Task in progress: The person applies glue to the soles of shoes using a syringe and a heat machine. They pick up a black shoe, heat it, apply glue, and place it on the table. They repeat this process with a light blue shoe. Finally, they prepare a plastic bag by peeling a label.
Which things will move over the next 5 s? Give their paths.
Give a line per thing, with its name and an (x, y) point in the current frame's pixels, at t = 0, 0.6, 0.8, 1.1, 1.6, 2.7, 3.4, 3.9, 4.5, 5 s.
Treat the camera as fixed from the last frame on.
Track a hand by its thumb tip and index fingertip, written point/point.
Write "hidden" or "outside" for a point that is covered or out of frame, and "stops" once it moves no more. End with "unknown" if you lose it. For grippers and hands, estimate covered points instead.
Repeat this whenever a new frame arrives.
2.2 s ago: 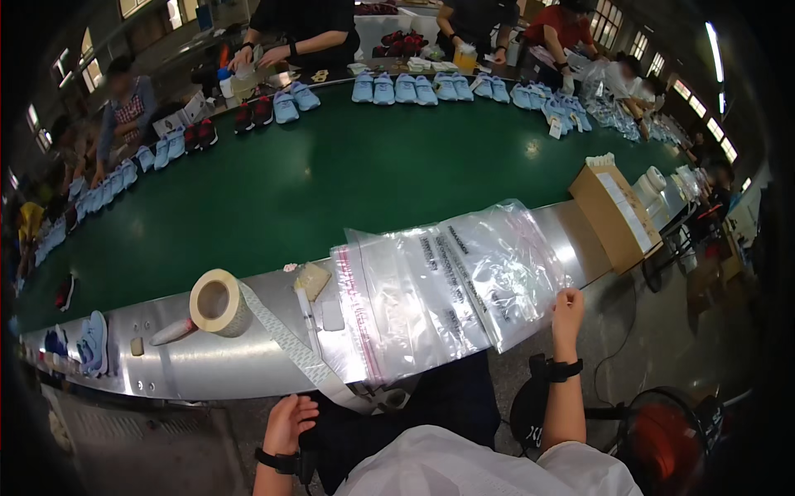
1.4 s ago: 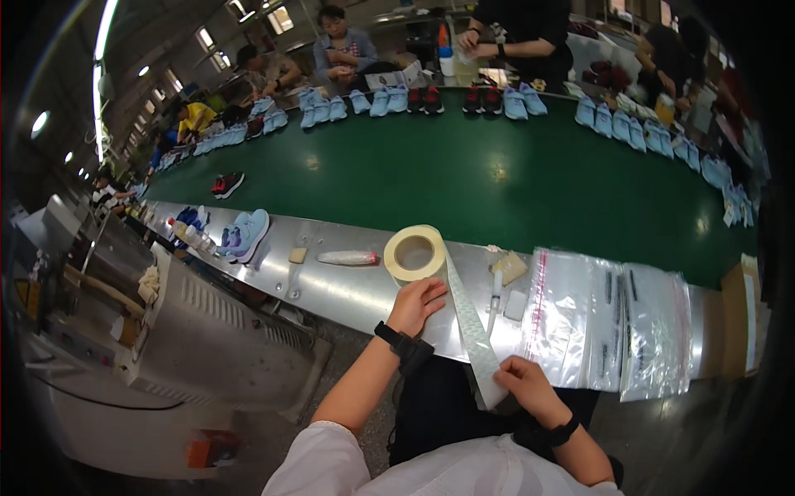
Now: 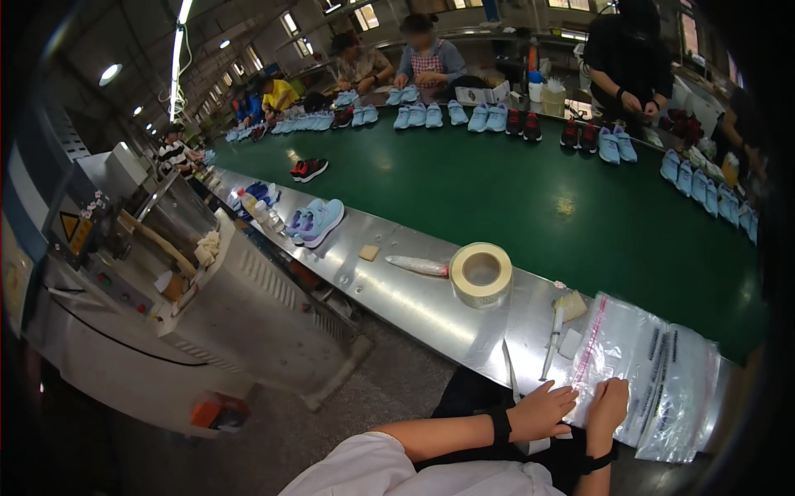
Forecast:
black and red shoe: (313, 170) (313, 170) (313, 170) (313, 170) (313, 170) (313, 170) (311, 134) (551, 255) (583, 346) (571, 349)
black and red shoe: (302, 167) (302, 167) (302, 167) (302, 167) (302, 167) (302, 167) (303, 142) (489, 197) (544, 303) (434, 322)
clear plastic bag: (620, 366) (627, 367) (625, 359) (623, 366) (676, 401) hidden hidden (665, 385) stops
left hand: (562, 432)/(571, 404) (619, 374)/(618, 380) (629, 365)/(632, 383) (591, 381)/(595, 393) (536, 392)/(542, 384) (317, 194)/(313, 199) (340, 186)/(334, 186) (480, 234)/(488, 226) (512, 352)/(510, 322) (422, 349)/(422, 333)
right hand: (604, 386)/(608, 388) (646, 388)/(641, 395) (609, 405)/(619, 389) (607, 407)/(609, 400) (688, 453)/(689, 452) (552, 250)/(527, 278) (507, 236)/(508, 247) (505, 235)/(540, 212) (582, 367)/(581, 346) (569, 377)/(563, 366)

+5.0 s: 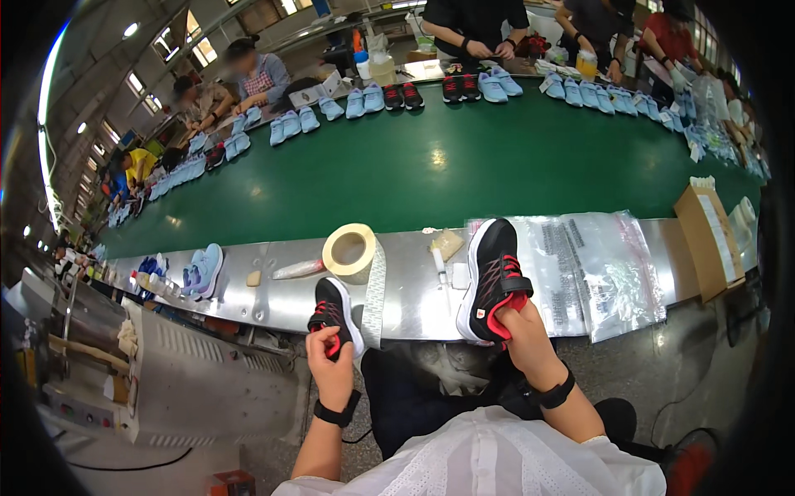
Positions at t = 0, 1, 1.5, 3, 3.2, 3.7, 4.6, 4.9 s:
black and red shoe: (493, 280) (392, 316) (363, 314) (303, 407) (272, 389) (165, 362) (149, 369) (146, 371)
black and red shoe: (335, 316) (311, 300) stops
left hand: (347, 346)/(338, 332) (394, 355)/(396, 331) (399, 352)/(358, 331) (116, 412)/(121, 409) (58, 417)/(60, 416) unknown
right hand: (500, 308)/(488, 300) (426, 333)/(427, 305) (406, 342)/(411, 340) (360, 396)/(333, 362) (322, 389)/(307, 348) (185, 369)/(189, 329) (160, 379)/(164, 349) (157, 381)/(162, 350)

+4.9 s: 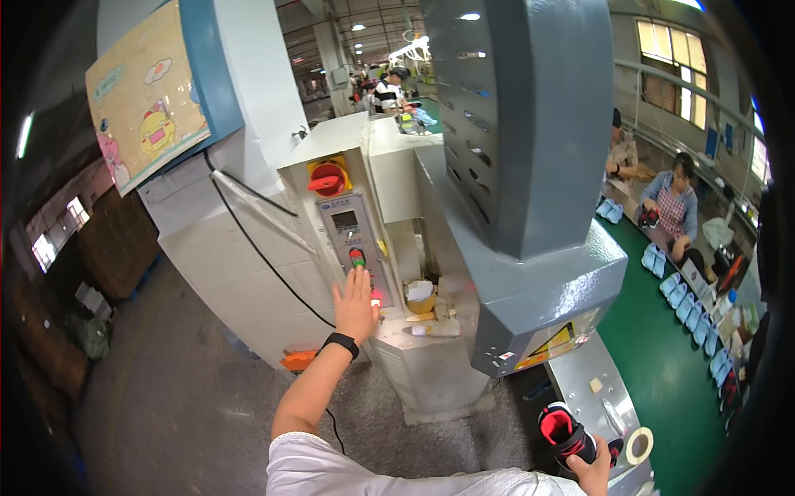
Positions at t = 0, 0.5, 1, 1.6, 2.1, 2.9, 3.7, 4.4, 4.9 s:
black and red shoe: (566, 435) (565, 434) (553, 436) (545, 463) (526, 442) (497, 354) (494, 342) stops
metal blade tool with wrapped handle: (614, 415) (614, 415) (614, 415) (603, 399) (614, 392) (621, 435) (621, 440) (616, 445) (612, 451)
left hand: (376, 304)/(366, 272) (420, 352)/(413, 326) (545, 405)/(560, 411) (540, 453)/(543, 425) (528, 431)/(523, 405) (468, 322)/(484, 316) (465, 317)/(484, 309) stops
right hand: (572, 458)/(588, 436) (565, 460)/(583, 444) (592, 472)/(586, 469) (604, 414)/(611, 403) (617, 405)/(623, 397) (614, 448)/(617, 441) (619, 446)/(616, 450) (615, 448)/(612, 451) (611, 454)/(608, 453)

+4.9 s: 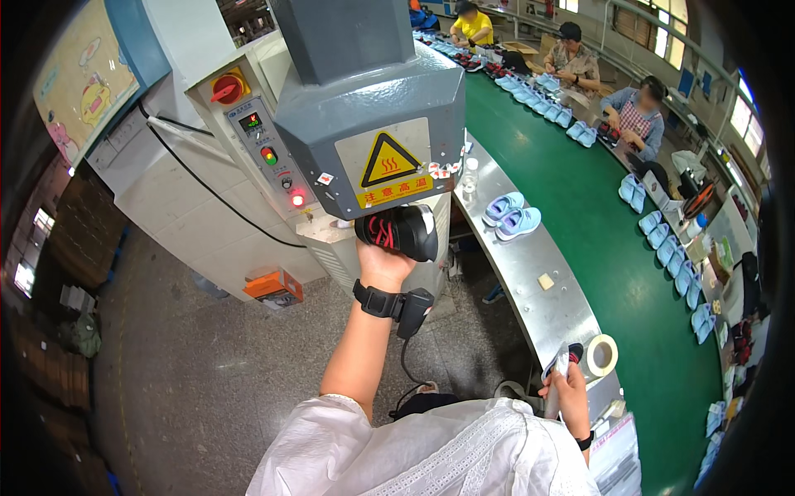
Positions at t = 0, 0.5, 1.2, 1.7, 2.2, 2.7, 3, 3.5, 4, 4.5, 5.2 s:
black and red shoe: (399, 231) (395, 229) (479, 347) (499, 355) (498, 356) (501, 357) (501, 356) (501, 351) (528, 348) (593, 402) (552, 352)
black and red shoe: (570, 356) (570, 356) (570, 356) (570, 356) (570, 356) (570, 356) (570, 356) (570, 356) (570, 356) (564, 353) (548, 332)
metal blade tool with wrapped handle: (559, 371) (542, 377) (569, 339) (565, 332) (565, 330) (569, 327) (570, 328) (565, 324) (598, 365) (627, 401) (583, 319)
left hand: (363, 206)/(388, 197) (363, 205)/(387, 192) (482, 317)/(494, 297) (518, 345)/(518, 310) (522, 363)/(512, 311) (520, 353)/(519, 313) (523, 352)/(521, 312) (519, 341)/(519, 311) (530, 324)/(536, 316) (540, 391)/(557, 376) (538, 364)/(553, 348)
right hand: (556, 373)/(554, 373) (540, 385)/(541, 388) (553, 352)/(550, 358) (538, 356)/(547, 355) (534, 359)/(549, 360) (536, 355)/(546, 357) (535, 355)/(546, 358) (535, 348)/(543, 353) (546, 389)/(564, 368) (596, 418)/(609, 407) (564, 330)/(571, 326)

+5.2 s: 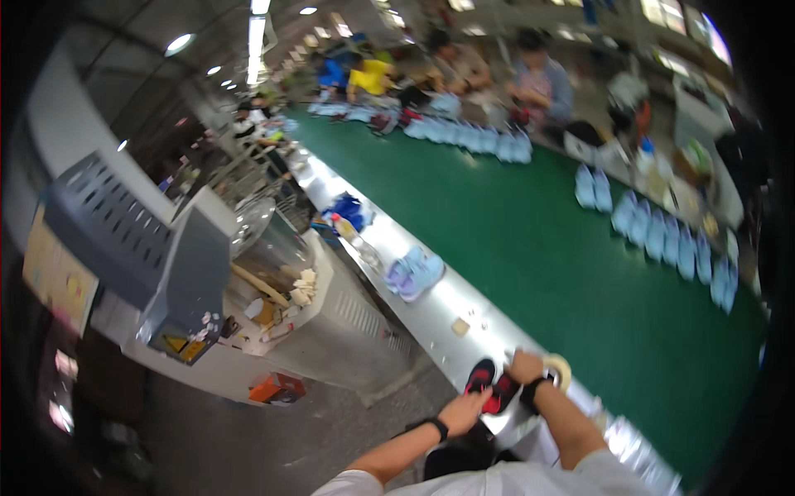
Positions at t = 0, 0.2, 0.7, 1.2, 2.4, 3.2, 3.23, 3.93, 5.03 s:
black and red shoe: (504, 391) (508, 389) (529, 334) (365, 163) stops
black and red shoe: (479, 379) (477, 377) (498, 346) (355, 176) stops
light blue shoe: (422, 278) (422, 278) (422, 278) (422, 278) (429, 281) (535, 321) (539, 323) (556, 329) (479, 404)
light blue shoe: (405, 268) (405, 268) (405, 268) (405, 268) (412, 276) (468, 324) (465, 325) (458, 322) (458, 322)
metal blade tool with wrapped handle: (511, 357) (511, 360) (613, 314) (545, 298) hidden hidden hidden (568, 397) hidden
left hand: (474, 415)/(487, 395) (489, 423)/(494, 403) (487, 304)/(501, 313) (393, 207)/(384, 203) (399, 288)/(397, 284) (466, 339)/(463, 326) (476, 335)/(473, 318) (548, 380)/(537, 334) (455, 402)/(467, 397)
right hand: (505, 368)/(516, 360) (504, 370)/(518, 359) (599, 310)/(604, 309) (536, 302)/(542, 300) (430, 298)/(441, 296) (538, 350)/(542, 340) (542, 353)/(546, 343) (561, 378)/(568, 378) (548, 386)/(554, 358)

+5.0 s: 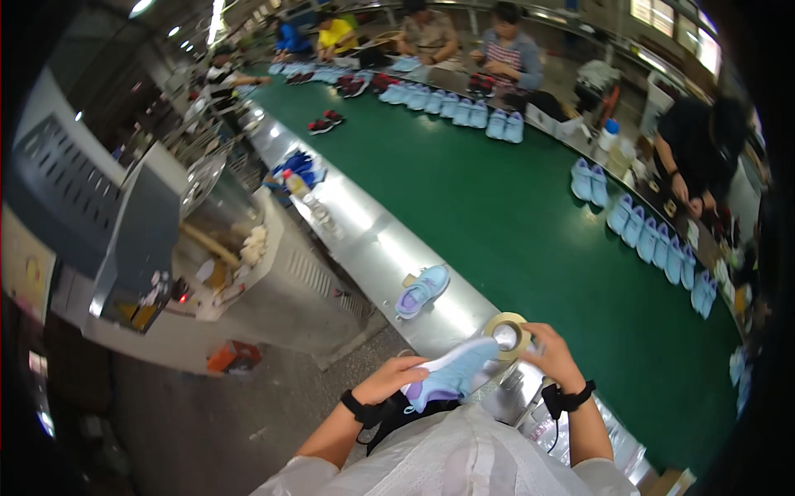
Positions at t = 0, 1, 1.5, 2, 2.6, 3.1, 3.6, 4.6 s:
light blue shoe: (450, 373) (231, 322) (222, 324) (218, 316) (221, 316) (217, 312) (233, 349) (271, 370)
metal blade tool with wrapped handle: hidden (399, 365) (428, 355) (425, 357) (418, 359) (415, 357) (309, 339) (328, 358)
left hand: (424, 371)/(435, 365) (198, 304)/(214, 288) (192, 302)/(202, 290) (191, 295)/(201, 282) (193, 294)/(203, 282) (191, 293)/(205, 278) (243, 337)/(270, 326) (288, 363)/(310, 346)
right hand: (519, 356)/(525, 327) (384, 373)/(392, 367) (416, 355)/(427, 356) (416, 357)/(423, 362) (411, 362)/(418, 365) (408, 359)/(417, 362) (309, 349)/(315, 343) (328, 369)/(340, 363)

